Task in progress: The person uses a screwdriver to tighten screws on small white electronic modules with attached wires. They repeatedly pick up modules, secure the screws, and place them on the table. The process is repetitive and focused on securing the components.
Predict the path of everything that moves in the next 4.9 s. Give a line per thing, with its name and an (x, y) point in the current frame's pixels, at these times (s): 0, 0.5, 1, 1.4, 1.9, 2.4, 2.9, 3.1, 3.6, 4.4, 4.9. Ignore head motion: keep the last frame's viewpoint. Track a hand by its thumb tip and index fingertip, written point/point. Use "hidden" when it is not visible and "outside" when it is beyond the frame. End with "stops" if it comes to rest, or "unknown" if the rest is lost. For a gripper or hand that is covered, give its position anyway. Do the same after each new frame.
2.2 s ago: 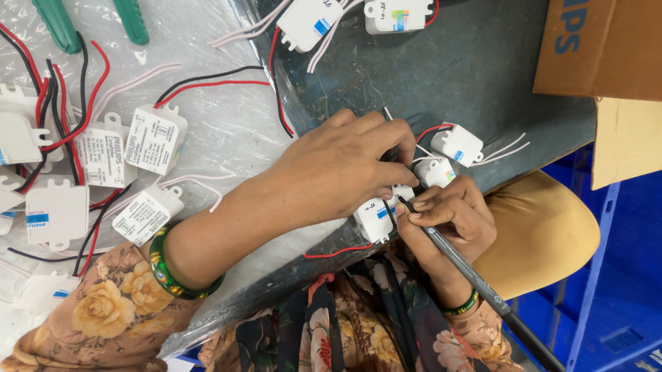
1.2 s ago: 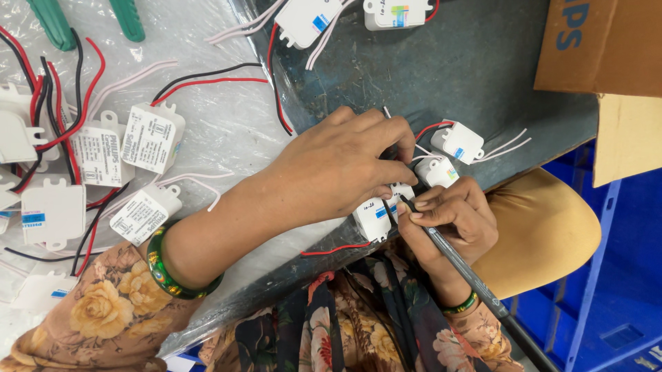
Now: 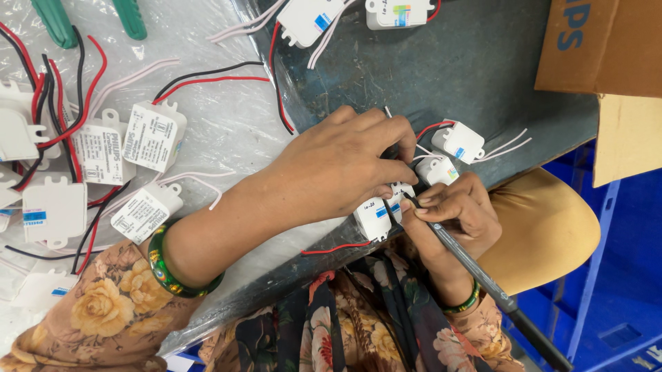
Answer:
black marker pen: (484, 279) (484, 279) (563, 287) (593, 292) (602, 308) (605, 318) (487, 309) (482, 308) (474, 301) stops
pair of white wired modules: (383, 212) (383, 212) (389, 203) (361, 202) outside outside outside hidden hidden hidden hidden
white wired module with green mark: (437, 170) (437, 170) (437, 170) (437, 170) (437, 170) (404, 212) (393, 212) stops
white wired module: (459, 142) (459, 142) (459, 142) (459, 142) (459, 142) (429, 195) (416, 201) stops
left hand: (387, 204)/(406, 187) (388, 204)/(406, 187) (350, 249)/(422, 180) (354, 244)/(406, 202) (417, 193)/(542, 19) (380, 239)/(464, 185) (376, 233)/(424, 193) stops
right hand: (404, 202)/(425, 214) (405, 202)/(425, 214) (497, 210)/(520, 228) (530, 214)/(554, 232) (541, 230)/(561, 248) (512, 246)/(541, 261) (395, 232)/(417, 242) (392, 226)/(415, 238) (389, 222)/(413, 233) stops

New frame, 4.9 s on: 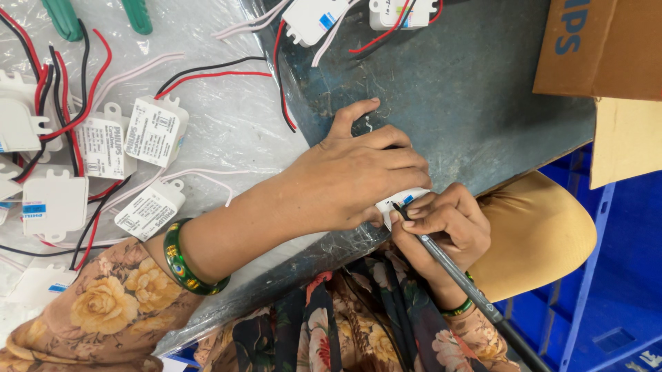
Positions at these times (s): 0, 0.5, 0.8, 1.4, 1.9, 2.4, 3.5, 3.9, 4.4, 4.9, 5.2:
black marker pen: (471, 288) (473, 288) (472, 288) (473, 287) (486, 291) (486, 282) stops
left hand: (378, 227)/(422, 189) (378, 228)/(421, 189) (378, 227)/(422, 190) (378, 226)/(422, 191) (378, 230)/(422, 192) (380, 224)/(443, 164) (381, 226)/(437, 168) stops
right hand: (392, 212)/(412, 223) (395, 211)/(418, 224) (393, 211)/(416, 223) (397, 210)/(418, 222) (409, 209)/(429, 222) (413, 201)/(434, 217) stops

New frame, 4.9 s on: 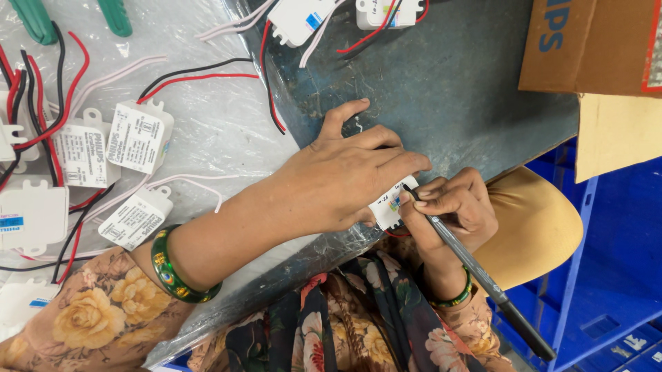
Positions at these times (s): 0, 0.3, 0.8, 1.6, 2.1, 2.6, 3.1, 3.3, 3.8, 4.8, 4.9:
black marker pen: (477, 272) (476, 271) (481, 273) (483, 271) (569, 358) hidden hidden hidden hidden outside outside
white wired module with green mark: (388, 208) (388, 208) (387, 207) (388, 208) (389, 201) (418, 173) outside stops
white wired module: (408, 185) (407, 184) (408, 183) (407, 184) (408, 185) (443, 157) hidden hidden hidden hidden hidden
white wired module: (140, 137) (140, 137) (140, 137) (140, 137) (140, 137) (140, 137) (140, 137) (140, 137) (140, 137) (153, 31) (154, 43)
left hand: (372, 223)/(424, 165) (371, 224)/(425, 165) (370, 224)/(424, 164) (370, 224)/(423, 165) (369, 221)/(426, 161) (404, 196)/(450, 140) (409, 83)/outside (225, 91)/outside (72, 140)/outside (168, 70)/outside (163, 84)/outside
right hand: (401, 196)/(425, 209) (402, 195)/(424, 207) (403, 195)/(425, 208) (407, 196)/(428, 208) (499, 311)/(515, 325) outside outside outside (621, 243)/(612, 255) (621, 190)/(654, 195) (619, 189)/(651, 196)

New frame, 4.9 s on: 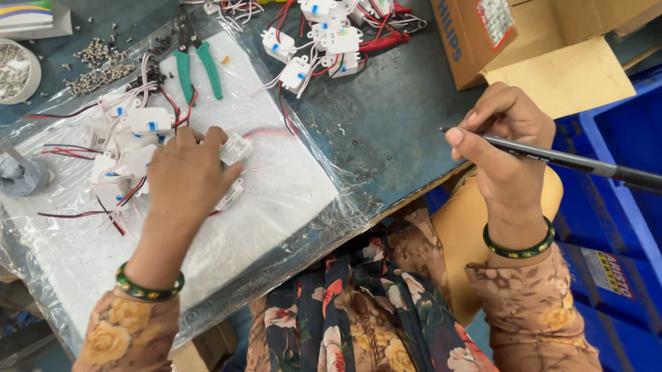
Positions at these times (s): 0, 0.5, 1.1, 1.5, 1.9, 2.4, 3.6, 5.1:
black marker pen: (553, 157) (570, 165) (569, 161) (558, 167) (507, 159) (481, 173) (559, 166) (449, 245)
white wired module: (235, 149) (383, 159) (381, 145) (381, 145) (381, 145) (381, 145) (381, 145) (392, 194)
white wired module: hidden (373, 127) (357, 151) (355, 154) (369, 142) (375, 139) (375, 139) (394, 208)
white wired module: (231, 192) (231, 192) (231, 192) (231, 192) (231, 192) (264, 200) (359, 147) (380, 223)
left hand: (242, 167)/(219, 141) (367, 143)/(373, 133) (343, 160)/(342, 133) (357, 180)/(350, 131) (344, 198)/(338, 151) (270, 216)/(253, 192) (349, 167)/(350, 131) (359, 238)/(393, 184)
right hand: (453, 135)/(476, 130) (469, 125)/(492, 119) (462, 129)/(476, 140) (445, 138)/(461, 140) (441, 139)/(458, 144) (421, 149)/(436, 157) (442, 138)/(464, 140) (381, 225)/(392, 226)

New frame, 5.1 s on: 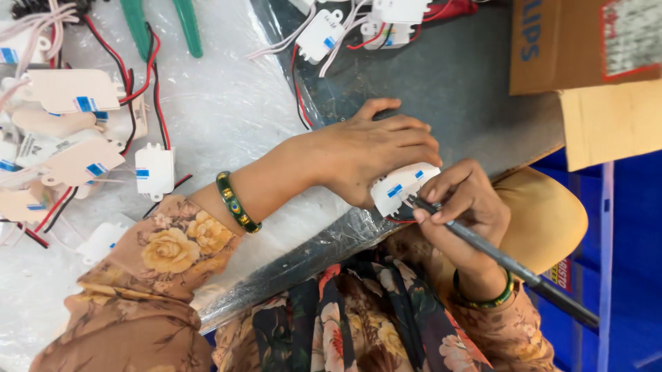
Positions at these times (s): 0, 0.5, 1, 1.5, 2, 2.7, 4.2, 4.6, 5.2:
black marker pen: (505, 260) (457, 265) (488, 240) (455, 261) (447, 264) (444, 263) (449, 261) stops
left hand: (369, 210)/(433, 164) (371, 208)/(429, 169) (367, 209)/(442, 147) (370, 209)/(432, 160) (368, 205)/(413, 184) stops
right hand: (415, 211)/(437, 220) (389, 208)/(410, 218) (395, 213)/(421, 218) (385, 210)/(408, 221) (382, 209)/(407, 222) (381, 207)/(403, 222) (386, 206)/(408, 219) stops

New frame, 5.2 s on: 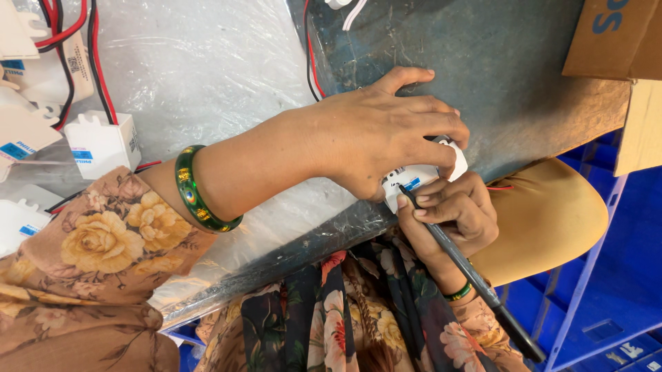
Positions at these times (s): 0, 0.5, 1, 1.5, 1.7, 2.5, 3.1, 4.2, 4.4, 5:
black marker pen: (470, 273) (468, 272) (469, 272) (470, 269) (473, 273) (509, 265) (489, 261) stops
left hand: (379, 188)/(436, 176) (379, 191)/(434, 175) (383, 190)/(437, 175) (380, 192)/(437, 174) (380, 190)/(437, 175) (383, 191)/(480, 151) (381, 185)/(481, 154) (384, 187)/(471, 155) (392, 192)/(472, 156) (390, 191)/(472, 155)
right hand: (401, 195)/(428, 216) (400, 195)/(426, 215) (401, 195)/(428, 215) (402, 194)/(430, 214) (402, 193)/(429, 214) (433, 186)/(457, 205) (418, 184)/(443, 203) (422, 184)/(446, 203) stops

